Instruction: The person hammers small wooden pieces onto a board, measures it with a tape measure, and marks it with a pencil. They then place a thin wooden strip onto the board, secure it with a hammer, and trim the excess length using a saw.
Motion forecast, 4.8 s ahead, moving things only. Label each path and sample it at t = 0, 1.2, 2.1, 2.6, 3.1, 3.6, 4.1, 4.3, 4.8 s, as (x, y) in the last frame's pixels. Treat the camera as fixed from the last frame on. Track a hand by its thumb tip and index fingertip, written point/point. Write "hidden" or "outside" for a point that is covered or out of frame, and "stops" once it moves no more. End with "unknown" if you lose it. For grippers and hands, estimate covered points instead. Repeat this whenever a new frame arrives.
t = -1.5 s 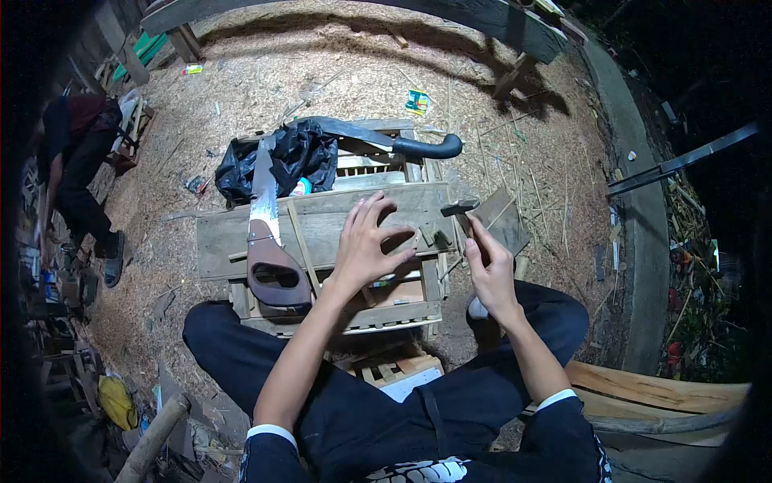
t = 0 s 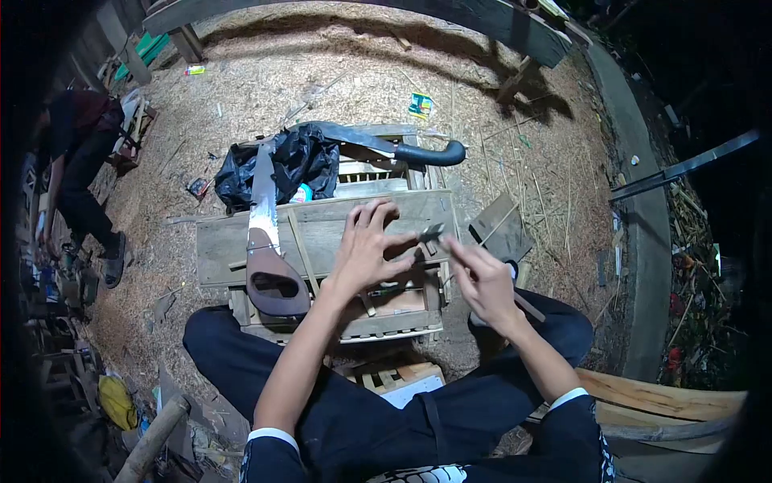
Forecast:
right hand: (454, 262)/(446, 235) (459, 253)/(460, 222) (455, 260)/(451, 231) (455, 263)/(450, 236) (451, 262)/(445, 231) stops

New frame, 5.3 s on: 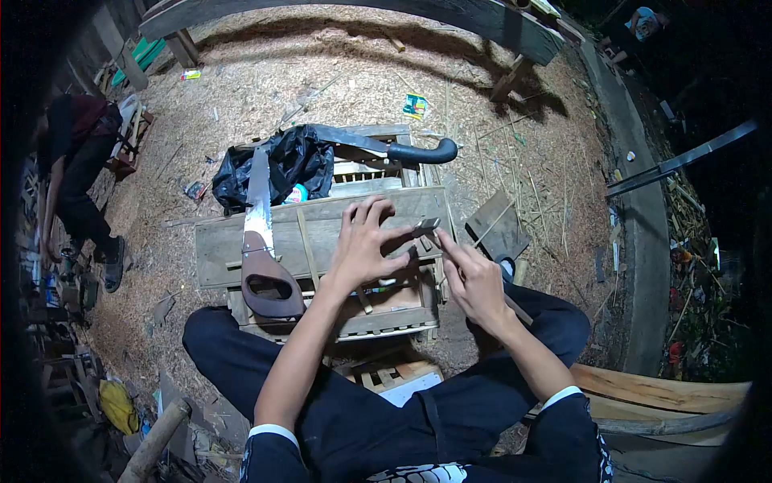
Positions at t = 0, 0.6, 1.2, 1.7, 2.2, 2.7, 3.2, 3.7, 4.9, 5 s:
small hammer with wooden handle: (463, 262) (462, 264) (462, 263) (462, 263) (467, 263) (469, 254) (472, 254) (473, 256) (483, 269) (480, 270)
left hand: (404, 255)/(408, 227) (404, 256)/(407, 227) (405, 256)/(409, 228) (404, 256)/(408, 226) (404, 256)/(408, 228) (404, 257)/(408, 227) (404, 256)/(409, 225) (404, 254)/(409, 221) (388, 277)/(390, 263) (379, 279)/(381, 265)
right hand: (443, 259)/(437, 225) (442, 261)/(434, 229) (443, 258)/(436, 227) (441, 262)/(433, 230) (445, 262)/(439, 230) (451, 250)/(447, 219) (450, 250)/(444, 217) (452, 250)/(450, 217) (468, 251)/(465, 227) (465, 254)/(462, 231)

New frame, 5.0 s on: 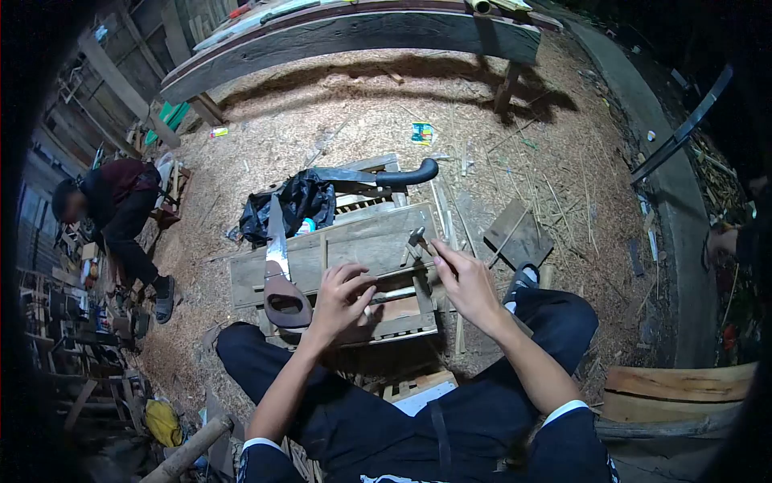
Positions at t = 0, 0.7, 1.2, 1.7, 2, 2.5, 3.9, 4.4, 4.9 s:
small hammer with wooden handle: (456, 270) (447, 272) (442, 273) (442, 276) (445, 277) (438, 271) (454, 260) (470, 247) (471, 247)
left hand: (371, 288)/(371, 277) (394, 286)/(401, 260) (393, 283)/(400, 263) (392, 282)/(401, 263) (392, 282)/(401, 263) (391, 284)/(399, 267) (391, 286)/(400, 264) (399, 272)/(397, 254) (402, 263)/(403, 251)
right hand: (437, 256)/(435, 236) (428, 261)/(427, 242) (424, 266)/(417, 243) (424, 268)/(416, 244) (426, 267)/(420, 243) (423, 267)/(413, 243) (438, 251)/(434, 225) (459, 236)/(465, 219) (461, 239)/(466, 216)

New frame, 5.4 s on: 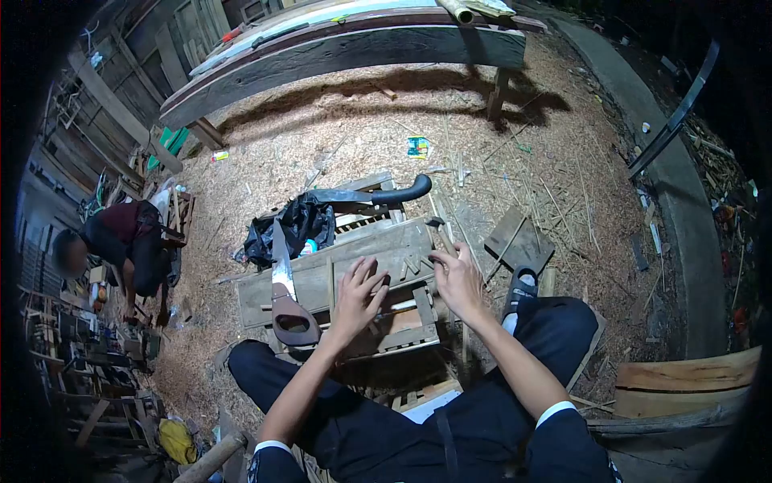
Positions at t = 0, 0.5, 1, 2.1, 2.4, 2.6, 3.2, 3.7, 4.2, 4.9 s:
small hammer with wooden handle: (454, 257) (459, 263) (462, 274) (452, 285) (450, 289) (448, 271) (390, 298) (429, 320) (417, 325) (407, 329)
thin wooden strip: (332, 298) (332, 298) (332, 298) (332, 298) (332, 298) (332, 298) (335, 293) (354, 311) (351, 322) hidden
left hand: (384, 288)/(385, 268) (394, 292)/(398, 265) (393, 292)/(401, 268) (387, 298)/(398, 279) (387, 297)/(399, 278) (388, 296)/(401, 275) (341, 305)/(332, 282) (353, 326)/(352, 304) (351, 327)/(352, 310) (324, 346)/(306, 310)
right hand: (437, 262)/(430, 251) (429, 267)/(428, 254) (432, 271)/(434, 254) (425, 280)/(415, 258) (424, 285)/(410, 264) (427, 272)/(420, 248) (391, 317)/(371, 284) (403, 332)/(390, 314) (383, 341)/(366, 331) (366, 339)/(345, 327)

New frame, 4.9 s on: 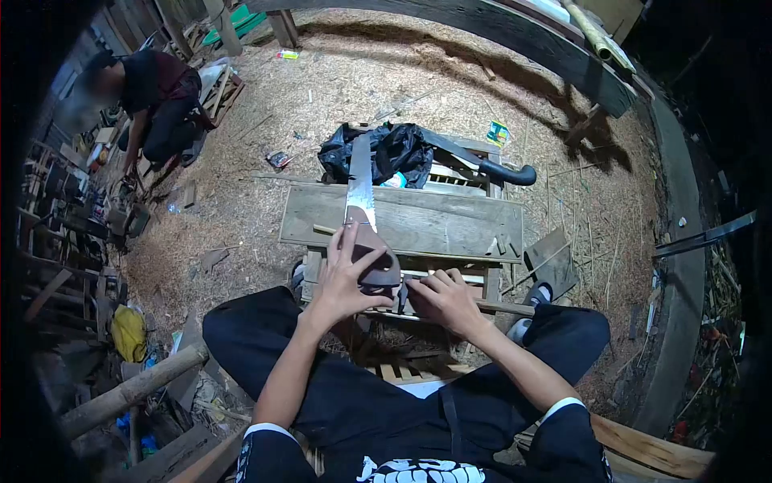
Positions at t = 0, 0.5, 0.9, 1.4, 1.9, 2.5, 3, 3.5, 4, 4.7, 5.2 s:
small hammer with wooden handle: (464, 303) (488, 305) (488, 305) (488, 305) hidden hidden hidden hidden hidden hidden hidden
long wooden board: (402, 223) (402, 223) (402, 223) (405, 229) (397, 245) (398, 249) (397, 244) (378, 248) (381, 246) (419, 260) (459, 211)
hand saw with brown handle: (361, 217) (388, 217) (438, 204) (457, 197) (460, 201) (477, 210) stops
left hand: (383, 293)/(381, 247) (410, 285)/(412, 258) (431, 274)/(431, 236) (427, 260)/(446, 237) (421, 281)/(433, 270) (405, 281)/(415, 256) (424, 276)/(435, 250) (405, 280)/(425, 270) (411, 276)/(428, 263) (429, 295)/(450, 286) (440, 242)/(441, 218)
right hand: (424, 300)/(411, 279) (428, 288)/(417, 259) (505, 242)/(489, 216) (511, 229)/(500, 204) (497, 243)/(495, 225) (478, 304)/(466, 279) (485, 294)/(499, 277) (475, 315)/(494, 294) (479, 310)/(495, 291) (483, 294)/(490, 241) (506, 259)/(506, 231)

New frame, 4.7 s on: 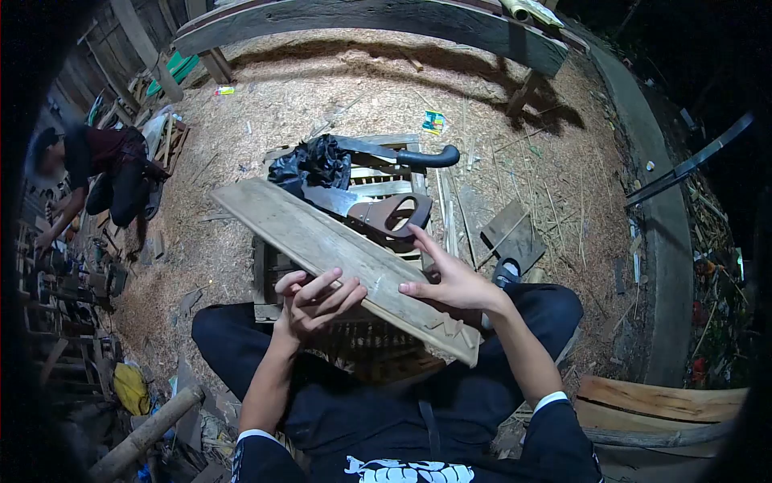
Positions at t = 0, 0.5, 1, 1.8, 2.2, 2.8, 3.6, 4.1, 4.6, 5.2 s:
long wooden board: (347, 264) (370, 208) (459, 184) (422, 229) (435, 226) (455, 233) (455, 234) (452, 235) (452, 235) (423, 245)
left hand: (349, 296)/(364, 283) (340, 244)/(330, 221) (373, 254)/(344, 218) (318, 250)/(298, 212) (349, 253)/(307, 205) (345, 251)/(341, 211) (347, 254)/(356, 226) (347, 255)/(357, 226) (341, 255)/(343, 218) (308, 270)/(307, 231)
right hand: (401, 285)/(406, 230) (413, 246)/(411, 217) (459, 223)/(465, 205) (412, 243)/(401, 230) (418, 248)/(406, 235) (419, 260)/(408, 247) stops

